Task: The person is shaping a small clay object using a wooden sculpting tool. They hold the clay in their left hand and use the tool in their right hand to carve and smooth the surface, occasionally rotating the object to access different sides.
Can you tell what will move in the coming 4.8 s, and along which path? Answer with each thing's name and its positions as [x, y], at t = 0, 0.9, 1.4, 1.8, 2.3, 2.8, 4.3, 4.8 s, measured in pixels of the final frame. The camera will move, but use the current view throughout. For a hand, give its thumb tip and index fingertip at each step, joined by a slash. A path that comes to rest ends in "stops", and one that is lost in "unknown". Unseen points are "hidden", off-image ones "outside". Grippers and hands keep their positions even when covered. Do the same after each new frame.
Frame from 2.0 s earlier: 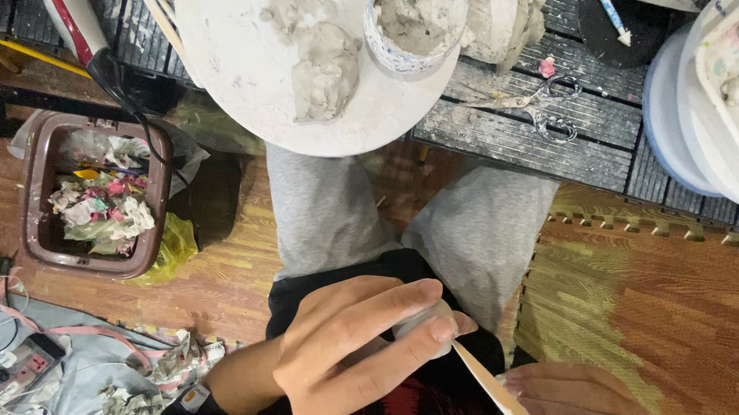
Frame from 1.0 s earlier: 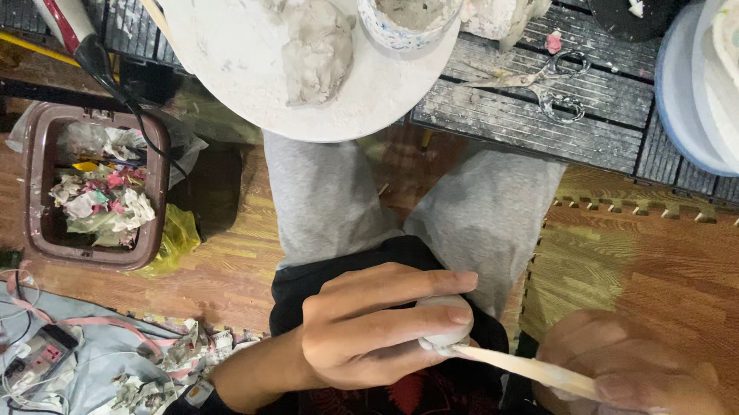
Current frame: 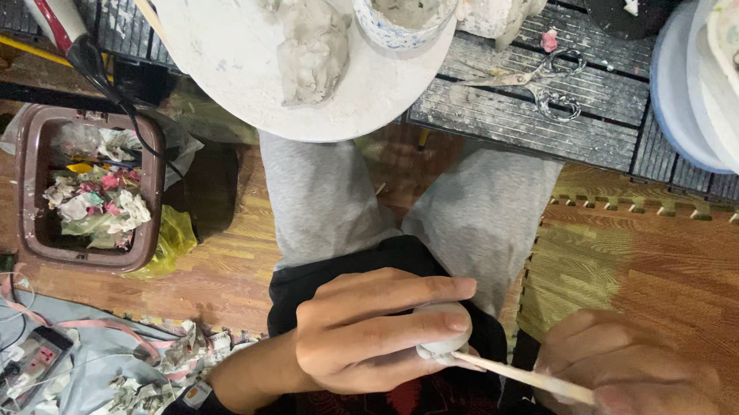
small gray clay figure: [442, 330] [441, 332] [442, 333] [447, 350] [446, 371] [447, 375] [437, 365] [437, 363]
wooden sculpting knife: [572, 392] [589, 387] [571, 404] [595, 405] [614, 398] [614, 388] outside outside
left hand: [458, 354]/[452, 312] [457, 351]/[452, 319] [462, 367]/[452, 307] [455, 379]/[466, 333] [460, 401]/[469, 357] [457, 404]/[468, 358] [447, 385]/[455, 351] [467, 363]/[453, 337]
right hand: [611, 412]/[603, 387] [617, 405]/[602, 375] outside/[620, 408] outside/[616, 395] [654, 402]/[631, 387] [664, 395]/[622, 387] outside outside

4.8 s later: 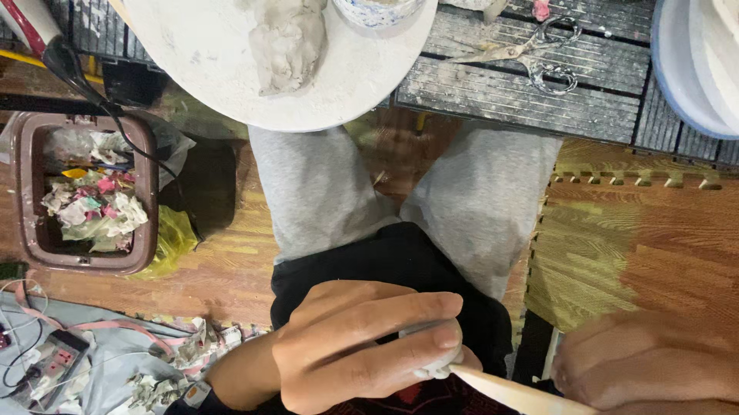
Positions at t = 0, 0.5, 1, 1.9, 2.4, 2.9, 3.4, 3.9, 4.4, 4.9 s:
small gray clay figure: [432, 349] [417, 193] [411, 207] [418, 222] [375, 187] [371, 192] [372, 190] [368, 201] [377, 218] [375, 219]
wooden sculpting knife: [543, 401] [633, 261] [613, 267] [579, 293] [613, 75] outside outside [531, 252] [497, 290] [494, 295]
left hand: [463, 349]/[447, 323] [435, 214]/[422, 174] [429, 206]/[414, 200] [433, 237]/[430, 225] [386, 198]/[370, 166] [387, 197]/[373, 168] [387, 196]/[372, 165] [387, 215]/[360, 176] [397, 232]/[371, 202] [398, 226]/[368, 197]
right hand: [618, 411]/[604, 401] [672, 275]/[662, 239] [637, 273]/[597, 247] [601, 293]/[585, 279] [609, 75]/[600, 45] outside outside [542, 287]/[524, 261] [508, 312]/[511, 284] [496, 309]/[510, 287]

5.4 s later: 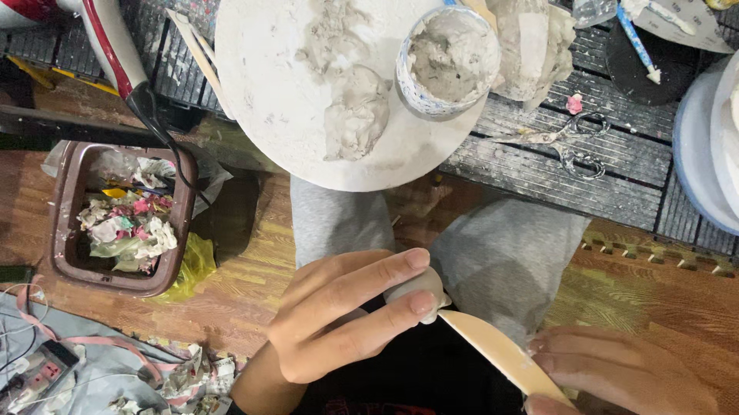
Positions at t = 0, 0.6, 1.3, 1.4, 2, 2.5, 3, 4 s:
small gray clay figure: [417, 294] [426, 308] [430, 315] [427, 315] [429, 278] [448, 320] [450, 328] [437, 332]
wooden sculpting knife: [525, 372] [593, 360] [598, 345] [602, 353] [551, 381] [611, 324] [608, 323] outside
left hand: [435, 307]/[420, 291] [432, 306]/[424, 288] [440, 311]/[427, 297] [432, 310]/[422, 290] [445, 301]/[425, 241] [441, 349]/[466, 276] [445, 364]/[465, 291] [450, 345]/[418, 324]
right hand: [544, 401]/[543, 368] [595, 348]/[581, 326] [612, 350]/[605, 328] [621, 357]/[614, 330] [559, 391]/[534, 351] [646, 320]/[608, 303] [649, 319]/[615, 305] outside

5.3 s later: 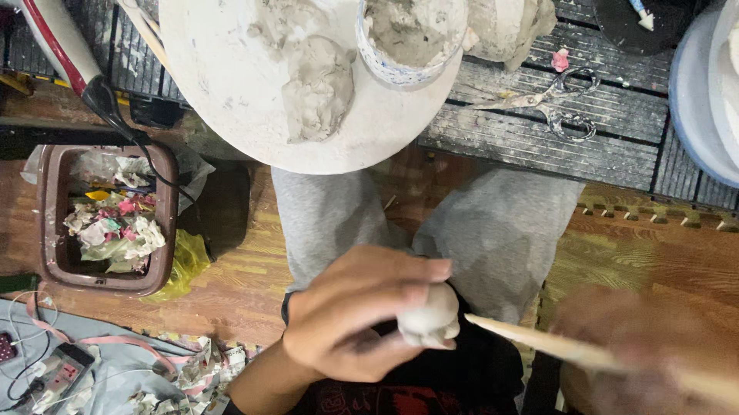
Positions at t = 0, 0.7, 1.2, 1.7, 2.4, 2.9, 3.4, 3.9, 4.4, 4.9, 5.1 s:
small gray clay figure: [428, 314] [435, 305] [434, 307] [434, 315] [436, 321] [436, 325] [440, 339] [435, 323] [417, 252] [406, 245] [402, 244]
wooden sculpting knife: [600, 360] [604, 307] [604, 314] [598, 318] [567, 384] [551, 390] [579, 394] [602, 377] [610, 85] outside outside
left hand: [439, 347]/[424, 292] [444, 339]/[441, 276] [441, 344]/[440, 278] [439, 348]/[439, 283] [441, 354]/[439, 290] [443, 358]/[443, 293] [442, 361]/[448, 306] [432, 361]/[443, 287] [420, 276]/[421, 226] [386, 244]/[408, 222] [385, 244]/[401, 222]
right hand: [620, 369]/[590, 365] [636, 309]/[595, 289] [643, 313]/[597, 294] [640, 332]/[593, 303] [594, 408]/[589, 388] [577, 396]/[573, 370] [594, 343]/[593, 336] [606, 390]/[613, 378] [625, 99]/[607, 85] outside outside

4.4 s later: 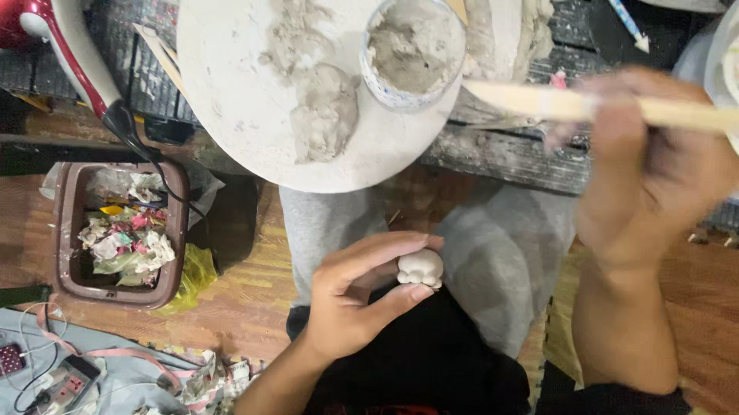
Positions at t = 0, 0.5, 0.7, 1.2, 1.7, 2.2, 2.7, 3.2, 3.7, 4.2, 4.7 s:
small gray clay figure: [420, 269] [410, 261] [405, 260] [408, 261] [391, 261] [400, 291] [405, 300] [407, 298] [409, 304] [404, 296] [408, 298]
wooden sculpting knife: [606, 107] [507, 5] [504, 1] [499, 5] [591, 99] [548, 339] [549, 335] [570, 333] [570, 327] [566, 348] [561, 328]
left hand: [423, 293]/[424, 242] [390, 260]/[411, 238] [389, 260]/[405, 237] [393, 262]/[408, 239] [380, 282]/[382, 243] [402, 331]/[379, 278] [398, 343]/[381, 288] [402, 340]/[388, 300] [402, 344]/[390, 301] [374, 307]/[387, 265] [395, 324]/[391, 283]
right hand: [622, 121]/[603, 107] [489, 22]/outside [483, 15]/[469, 4] [478, 20]/[465, 3] [626, 106]/[594, 103] [564, 353]/[565, 336] [583, 359]/[564, 325] [605, 356]/[570, 322] [587, 344]/[558, 314] [584, 361]/[559, 322] [583, 329]/[551, 311]

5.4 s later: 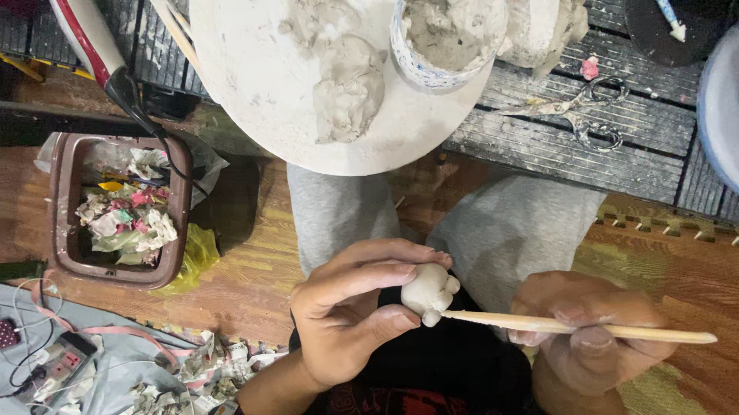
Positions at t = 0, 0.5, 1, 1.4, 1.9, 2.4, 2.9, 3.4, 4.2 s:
small gray clay figure: [430, 293] [435, 301] [440, 320] [444, 334] [446, 338] [448, 346] [449, 321] [450, 312] [458, 328]
wooden sculpting knife: [577, 327] [618, 337] [609, 324] [616, 309] [612, 291] [612, 267] [637, 318] [573, 338] [547, 331]
left hand: [412, 318]/[413, 270] [402, 290]/[426, 262] [408, 303]/[437, 282] [420, 312]/[441, 292] [428, 317]/[446, 299] [433, 326]/[449, 310] [437, 364]/[437, 306] [443, 358]/[435, 300] [434, 358]/[438, 307]
right hand: [602, 336]/[570, 310] [626, 341]/[625, 315] [599, 328]/[595, 311] [618, 320]/[602, 299] [608, 291]/[589, 283] [573, 279]/[564, 266] [662, 334]/[640, 311] [577, 346]/[587, 324] [564, 344]/[555, 320]

